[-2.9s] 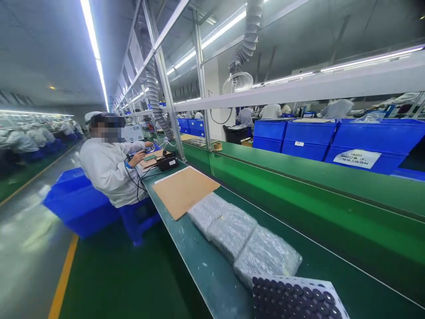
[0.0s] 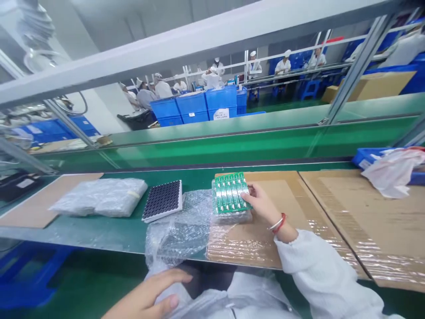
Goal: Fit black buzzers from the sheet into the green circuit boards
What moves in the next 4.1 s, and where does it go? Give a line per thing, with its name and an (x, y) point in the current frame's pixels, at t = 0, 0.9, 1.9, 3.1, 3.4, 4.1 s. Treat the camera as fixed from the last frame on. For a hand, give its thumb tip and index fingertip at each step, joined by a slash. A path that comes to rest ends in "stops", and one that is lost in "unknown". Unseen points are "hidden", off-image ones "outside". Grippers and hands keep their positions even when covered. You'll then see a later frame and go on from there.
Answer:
green circuit board panel without buzzers: (231, 193) (199, 195) (203, 183) (235, 195) stops
left hand: (177, 296)/(187, 282) (180, 200)/(183, 204) (183, 199)/(186, 197) (173, 208)/(173, 205) (176, 206)/(178, 206) (178, 207)/(176, 207)
right hand: (239, 193)/(240, 188) (216, 192)/(210, 196) (218, 179)/(223, 169) (244, 187)/(247, 180) stops

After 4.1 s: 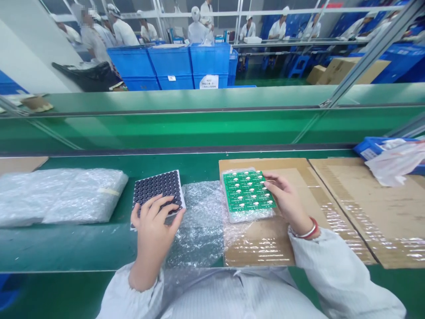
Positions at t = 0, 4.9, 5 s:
left hand: (181, 208)/(178, 209) outside unknown

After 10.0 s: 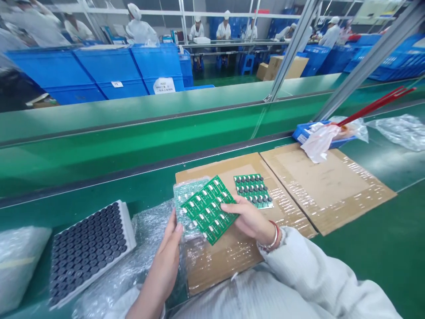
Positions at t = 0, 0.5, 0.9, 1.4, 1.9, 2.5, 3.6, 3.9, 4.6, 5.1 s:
green circuit board panel without buzzers: (211, 209) (190, 188) (206, 189) (218, 208) (222, 214) (223, 215) (225, 228) stops
bubble-wrapped stack of green circuit boards: (189, 199) (184, 194) (182, 191) stops
right hand: (220, 209)/(215, 205) (198, 187)/(195, 184) (209, 185)/(211, 186) (220, 192)/(223, 195) (228, 193)/(217, 185) (230, 193)/(218, 186) (231, 209)/(224, 206) (232, 210)/(225, 207) (260, 195)/(263, 184) (256, 196)/(262, 182)

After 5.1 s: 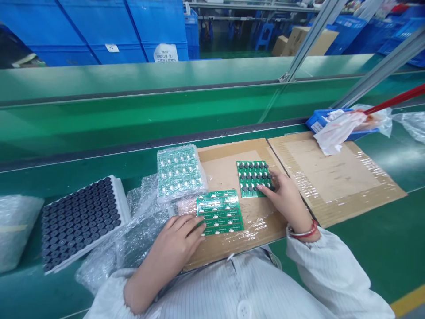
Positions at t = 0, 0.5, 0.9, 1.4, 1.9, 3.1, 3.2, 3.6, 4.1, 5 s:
green circuit board panel with black buzzers: (255, 179) (256, 179) (269, 189) (263, 198) (269, 198) (265, 215) stops
white sheet of black buzzers: (84, 222) (84, 222) (84, 222) (84, 222) (84, 222) (84, 222) (86, 219) (89, 220) (49, 226) (83, 215)
left hand: (201, 235)/(206, 226) (200, 235)/(205, 226) (201, 234)/(206, 224) (205, 234)/(208, 223) (215, 232)/(217, 221) (112, 243)/(104, 222) (88, 242)/(64, 224) (96, 242)/(45, 228) unknown
right hand: (258, 184)/(265, 170) (265, 182)/(275, 168) (273, 176)/(263, 164) (266, 183)/(260, 174) (277, 192)/(276, 182) (260, 179)/(260, 171) (235, 182)/(232, 172) (110, 205)/(112, 196) (77, 213)/(71, 184) (103, 218)/(93, 183)

